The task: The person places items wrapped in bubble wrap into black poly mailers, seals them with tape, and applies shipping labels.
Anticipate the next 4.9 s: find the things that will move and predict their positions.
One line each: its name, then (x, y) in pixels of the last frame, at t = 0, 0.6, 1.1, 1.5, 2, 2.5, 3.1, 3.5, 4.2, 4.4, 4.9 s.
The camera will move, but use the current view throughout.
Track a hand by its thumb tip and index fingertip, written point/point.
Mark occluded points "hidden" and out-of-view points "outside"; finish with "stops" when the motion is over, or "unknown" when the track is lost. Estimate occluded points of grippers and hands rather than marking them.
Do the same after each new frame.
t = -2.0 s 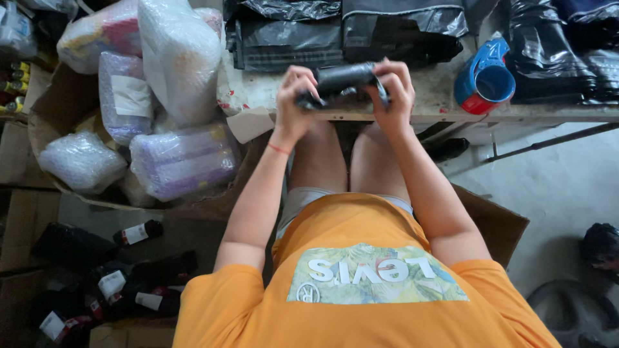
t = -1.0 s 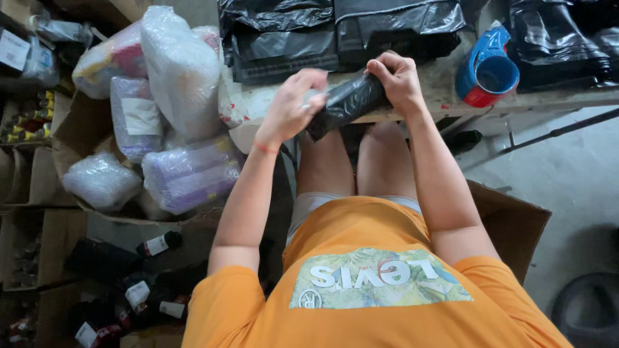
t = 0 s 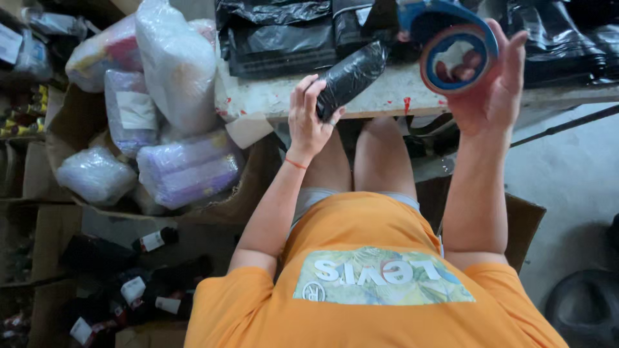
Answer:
small black wrapped parcel: (350, 77) (307, 95) (321, 82) (314, 69) (327, 88) (331, 93) (331, 93) (331, 93) (331, 93) (331, 93) (328, 67)
blue tape dispenser with red tape: (453, 48) (340, 74) (354, 94) (396, 165) (394, 107) (396, 106) (397, 110) (394, 103) (369, 105) (365, 102) (359, 92)
left hand: (342, 108)/(322, 82) (334, 103)/(299, 78) (331, 98)/(310, 76) (316, 80)/(298, 68) (345, 123)/(349, 118) (362, 92)/(355, 83) (335, 53)/(330, 47) (340, 42)/(326, 19) (319, 25)/(315, 29) (324, 38)/(319, 42) (319, 77)/(319, 64)
right hand: (520, 39)/(495, 34) (343, 87)/(354, 61) (360, 119)/(372, 95) (408, 169)/(412, 154) (438, 101)/(421, 103) (436, 100)/(418, 99) (436, 107)/(423, 100) (401, 135)/(425, 106) (365, 148)/(385, 126) (364, 136)/(380, 112) (357, 120)/(373, 97)

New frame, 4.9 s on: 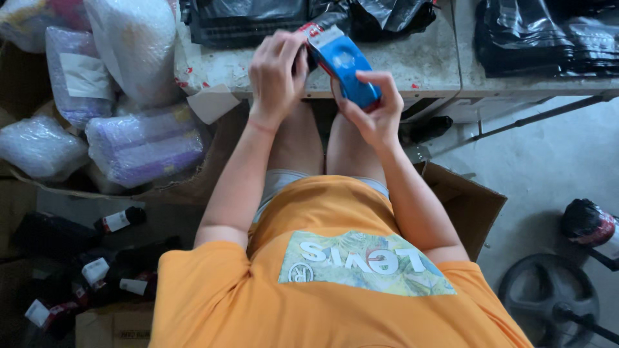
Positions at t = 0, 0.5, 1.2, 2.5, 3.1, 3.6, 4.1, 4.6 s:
small black wrapped parcel: (317, 35) (284, 23) (272, 45) (273, 31) stops
blue tape dispenser with red tape: (346, 70) (321, 78) (300, 72) (448, 40) (465, 49) stops
white shipping label: (213, 103) (213, 103) (213, 103) (210, 105) (289, 106) (335, 124) (337, 110) (326, 86)
left hand: (303, 52)/(304, 37) (275, 34)/(256, 21) (254, 40)/(252, 36) (205, 97)/(172, 89) (282, 97)/(281, 84) (322, 102)/(310, 84) (316, 96)/(310, 94) (357, 110)/(354, 92)
right hand: (342, 101)/(360, 77) (325, 98)/(338, 79) (317, 93)/(329, 70) (420, 69)/(430, 42) (316, 132)/(323, 113) (359, 118)/(366, 120) (373, 97)/(384, 89) (364, 90)/(372, 82)

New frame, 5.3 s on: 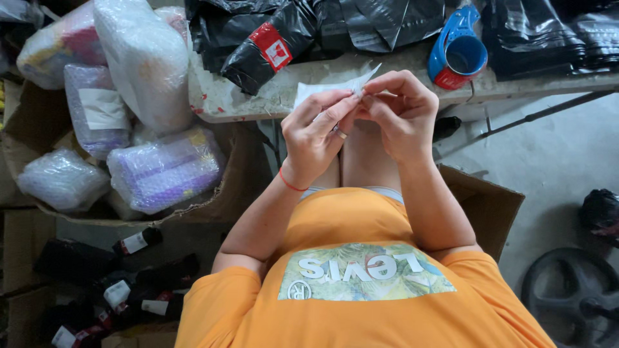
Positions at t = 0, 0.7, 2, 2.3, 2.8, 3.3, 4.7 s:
small black wrapped parcel: (268, 48) (268, 48) (268, 48) (268, 48) (268, 48) (268, 48) (279, 65)
white shipping label: (334, 92) (320, 95) (148, 73) (176, 73) (258, 75) (280, 61) (290, 73)
left hand: (353, 110)/(355, 97) (346, 113)/(348, 100) (136, 111)/(132, 93) (167, 104)/(170, 93) (240, 93)/(240, 86) (230, 104)/(247, 76) (290, 67)/(260, 19)
right hand: (369, 96)/(372, 87) (364, 102)/(368, 95) (461, 213)/(470, 210) (458, 256)/(465, 254) (344, 128)/(359, 84) (308, 75)/(306, 67) (304, 80)/(314, 46)

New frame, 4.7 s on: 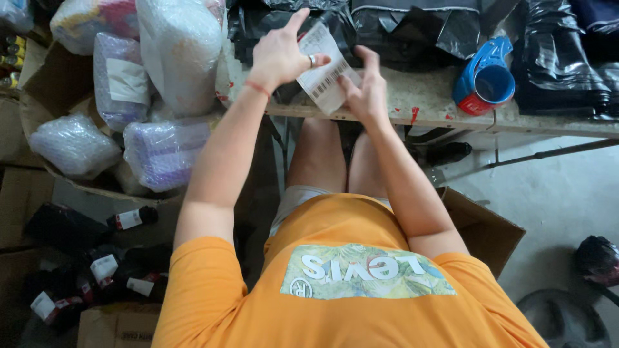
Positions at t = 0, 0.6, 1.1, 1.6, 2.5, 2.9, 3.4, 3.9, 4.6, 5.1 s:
small black wrapped parcel: (314, 60) (294, 67) (297, 89) hidden hidden hidden hidden hidden hidden hidden
white shipping label: (325, 70) (308, 77) (315, 99) hidden hidden hidden hidden hidden hidden hidden
large purple bubble-wrapped item: (169, 153) (169, 153) (169, 153) (169, 153) (158, 135) (339, 109) (380, 52) (359, 63) (367, 49) (392, 40)
white shipping label: hidden hidden hidden hidden hidden (351, 67) (347, 84) (343, 100) (350, 109) (297, 148)
left hand: (326, 64)/(303, 11) (314, 91)/(279, 65) (287, 101)/(300, 66) (196, 71)/(194, 72) (174, 132)/(86, 106) (303, 171)/(279, 126) (325, 83)/(306, 60) (327, 86)/(318, 84) (342, 87)/(331, 97) (246, 82)/(248, 82)
right hand: (338, 79)/(353, 46) (298, 147)/(315, 88) (309, 139)/(325, 69) (583, 133)/(569, 86) (382, 99)/(387, 95) (424, 76)/(398, 65) (407, 118)/(470, 50) (377, 117)/(433, 56) (369, 105)/(426, 73) (432, 74)/(452, 50)

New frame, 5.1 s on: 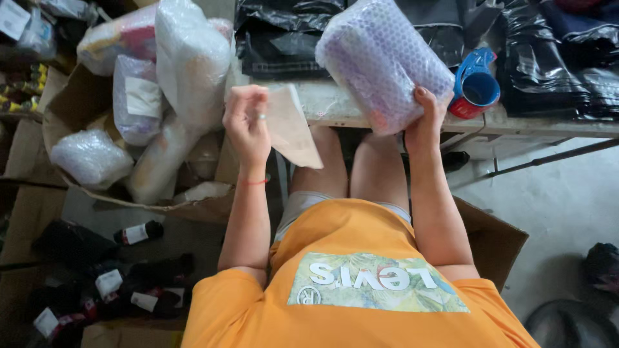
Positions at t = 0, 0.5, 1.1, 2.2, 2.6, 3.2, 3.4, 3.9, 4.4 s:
large purple bubble-wrapped item: (384, 64) (381, 73) (381, 70) (346, 117) (334, 66) (361, 64) (366, 61) (435, 68) (417, 80)
white shipping label: (290, 126) (277, 139) (287, 134) stops
black poly mailer: hidden hidden (278, 40) (306, 44) (275, 18) (298, 34) (314, 26) (390, 25) (408, 36)
left hand: (252, 98)/(254, 99) (265, 110)/(220, 89) (274, 69)/(281, 59) (299, 63)/(305, 42) (270, 54)/(266, 12) (312, 70)/(332, 38) (302, 73)/(321, 48) (374, 88)/(421, 49) (362, 94)/(391, 74)
right hand: (421, 93)/(439, 72) (419, 98)/(437, 73) (420, 96)/(435, 70) (401, 98)/(389, 101) (393, 55)/(367, 56) (372, 69)/(398, 55) (410, 68)/(380, 61) (452, 76)/(465, 57) (460, 96)/(425, 77)

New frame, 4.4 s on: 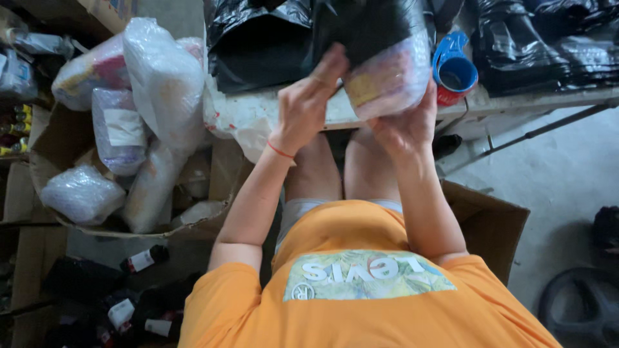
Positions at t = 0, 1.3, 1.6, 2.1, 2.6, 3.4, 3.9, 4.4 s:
large purple bubble-wrapped item: (385, 72) (391, 79) (386, 79) (403, 77) (409, 10) (394, 54) (385, 78) hidden
black poly mailer: (368, 31) (378, 32) (373, 32) (359, 45) (351, 83) (352, 136) (374, 121) (374, 114)
left hand: (332, 94)/(355, 71) (324, 90)/(323, 77) (330, 102)/(327, 88) (347, 122)/(340, 118) (318, 73)/outside (288, 43)/(294, 49) (308, 58)/(300, 60) (296, 29)/(282, 27)
right hand: (431, 82)/(394, 68) (419, 87)/(416, 73) (420, 87)/(416, 73) (428, 67)/(436, 66) (418, 74)/(431, 57) (448, 75)/(462, 74) (426, 141)/(438, 99) (485, 110)/(484, 95)

